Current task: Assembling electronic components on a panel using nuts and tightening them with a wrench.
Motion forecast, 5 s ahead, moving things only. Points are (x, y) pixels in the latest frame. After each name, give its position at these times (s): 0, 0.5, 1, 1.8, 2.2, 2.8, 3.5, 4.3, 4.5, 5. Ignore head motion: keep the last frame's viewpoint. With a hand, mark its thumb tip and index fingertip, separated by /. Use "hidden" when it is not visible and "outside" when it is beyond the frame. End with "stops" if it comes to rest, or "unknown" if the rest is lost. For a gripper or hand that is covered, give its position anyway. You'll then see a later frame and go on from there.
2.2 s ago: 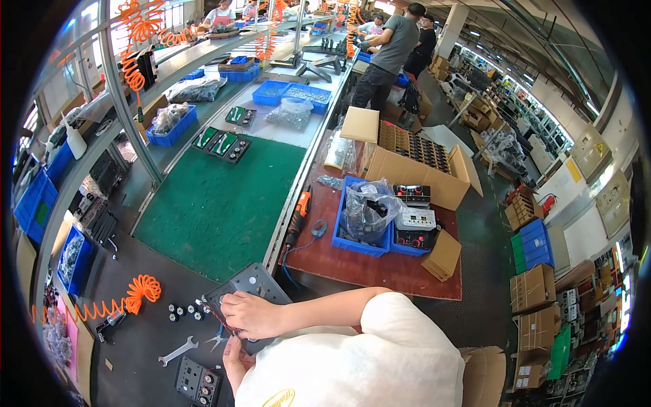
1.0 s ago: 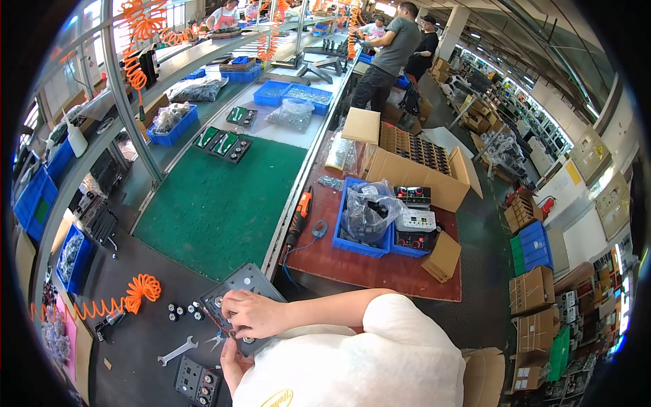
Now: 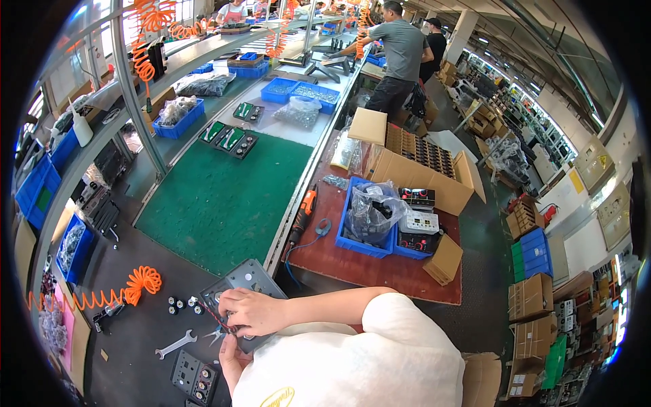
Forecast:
grey control panel with red-black wire: (246, 303) (247, 303) (256, 303) (252, 310) (251, 310) (250, 315) (249, 317) (246, 317) (242, 317) (227, 337)
left hand: (229, 337)/(233, 334) (230, 336)/(233, 332) (239, 332)/(240, 323) (242, 340)/(241, 333) (243, 341)/(242, 334) (244, 344)/(243, 337) (247, 347)/(244, 341) (246, 348)/(242, 340) (245, 348)/(239, 340) (241, 356)/(226, 346)
right hand: (244, 335)/(238, 326) (244, 336)/(241, 325) (248, 331)/(241, 320) (251, 332)/(241, 326) (254, 337)/(245, 329) (253, 335)/(243, 331) (249, 339)/(239, 336) (248, 339)/(238, 336) (247, 340)/(238, 336) (221, 312)/(207, 297)

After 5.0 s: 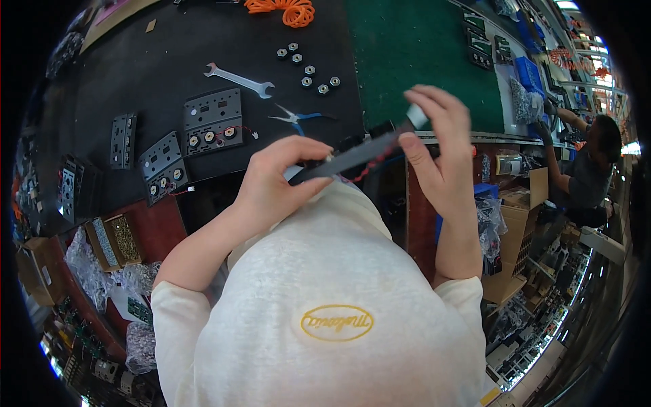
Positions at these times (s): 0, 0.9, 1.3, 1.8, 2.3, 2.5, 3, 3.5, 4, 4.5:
grey control panel with red-black wire: (351, 155) (341, 153) (344, 140) (342, 140) (338, 139) (340, 140) (335, 142) (331, 141) (327, 151) (325, 131)
left hand: (321, 179)/(326, 154) (319, 199)/(322, 178) (316, 193)/(314, 173) (308, 187)/(317, 174) (316, 190)/(318, 169) (311, 189)/(317, 176) (316, 200)/(314, 175) (307, 191)/(313, 178) (303, 205)/(311, 187) (300, 169)/(297, 146)
right hand: (399, 138)/(407, 109) (394, 171)/(373, 162) (395, 174)/(376, 149) (393, 169)/(373, 147) (392, 169)/(370, 146) (394, 168)/(372, 147) (392, 167)/(369, 146) (384, 165)/(362, 145) (382, 164)/(360, 153) (406, 96)/(362, 114)

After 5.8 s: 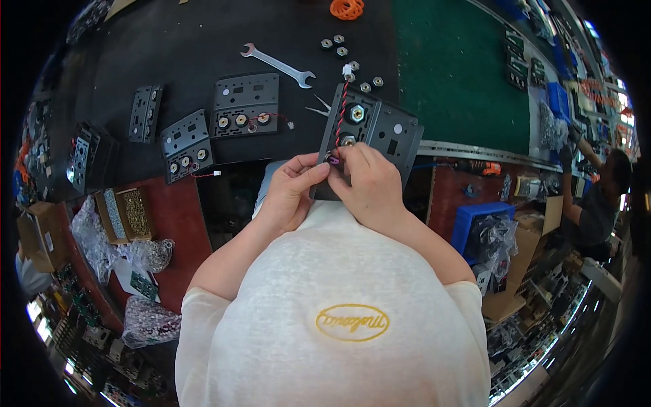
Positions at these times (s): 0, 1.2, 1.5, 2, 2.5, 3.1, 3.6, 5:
grey control panel with red-black wire: (368, 146) (237, 141) (246, 139) (246, 142) (251, 140) (251, 141) (253, 135) (259, 146)
silver open-ended wrench: (278, 65) (248, 35) (240, 119) (244, 144) (250, 140) (243, 126) (246, 117) (242, 106)
left hand: (322, 166)/(322, 154) (201, 174)/(208, 166) (209, 167)/(217, 159) (211, 169)/(218, 159) (214, 169)/(219, 160) (215, 170)/(223, 159) (218, 164)/(225, 152) (223, 169)/(233, 159)
right hand: (337, 169)/(346, 155) (265, 47)/(253, 31) (262, 147)/(223, 128) (256, 163)/(227, 138) (260, 159)/(237, 132) (263, 149)/(234, 134) (260, 140)/(239, 125) (264, 134)/(241, 125)

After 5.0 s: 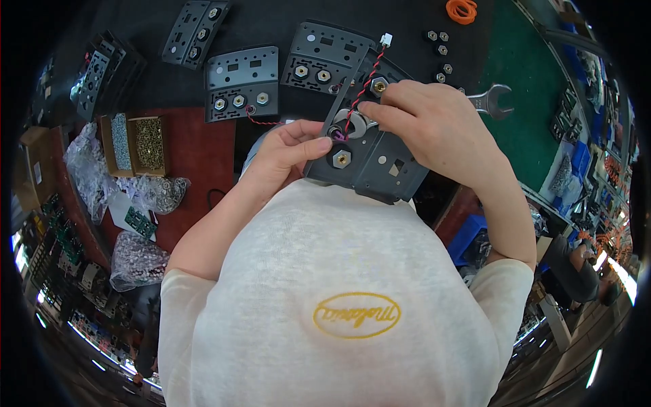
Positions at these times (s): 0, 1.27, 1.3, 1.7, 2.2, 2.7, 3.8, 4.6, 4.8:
grey control panel with red-black wire: (374, 130) (374, 126) (375, 126) (377, 128) (378, 128) (374, 129) (385, 128) stops
silver open-ended wrench: (423, 112) (414, 158) (414, 158) (412, 159) (432, 128) (410, 155) (421, 157) (418, 171) (414, 175)
left hand: (325, 141)/(331, 128) (326, 143)/(332, 127) (327, 143)/(333, 128) (329, 140)/(335, 127) (329, 140)/(333, 126) (324, 145)/(327, 130) (329, 136)/(335, 124) (336, 149)/(342, 109) (340, 148)/(343, 104)
right hand: (398, 130)/(379, 109) (392, 161)/(375, 129) (392, 163)/(376, 130) (381, 158)/(377, 133) (396, 135)/(382, 112) (375, 156)/(371, 130) (392, 157)/(387, 135) (385, 169)/(382, 142) (383, 170)/(383, 143)

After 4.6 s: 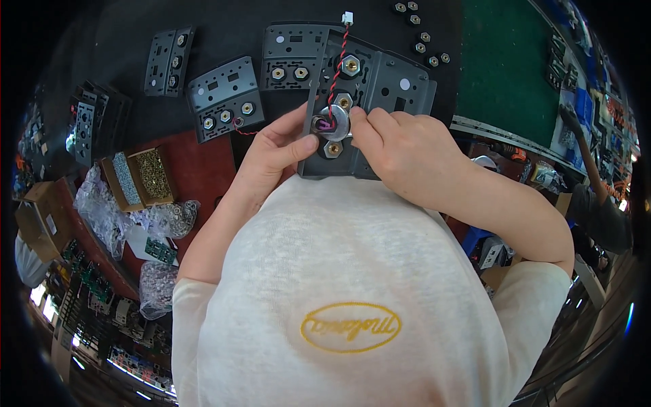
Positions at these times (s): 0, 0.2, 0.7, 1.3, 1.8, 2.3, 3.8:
grey control panel with red-black wire: (366, 107) (367, 104) (375, 51) (400, 57) (393, 64) (393, 76) (323, 58)
silver open-ended wrench: (409, 146) (406, 151) (404, 117) hidden hidden hidden (392, 101)
left hand: (318, 140)/(320, 100) (322, 139)/(319, 95) (360, 123)/(354, 40) (369, 134)/(405, 94) (365, 142)/(404, 132) (349, 152)/(417, 119) (294, 102)/(300, 80)
right hand: (374, 150)/(365, 124) (373, 152)/(367, 124) (375, 114)/(384, 86) (329, 82)/(334, 52) (364, 97)/(367, 65) (348, 102)/(348, 68) (354, 104)/(347, 72)

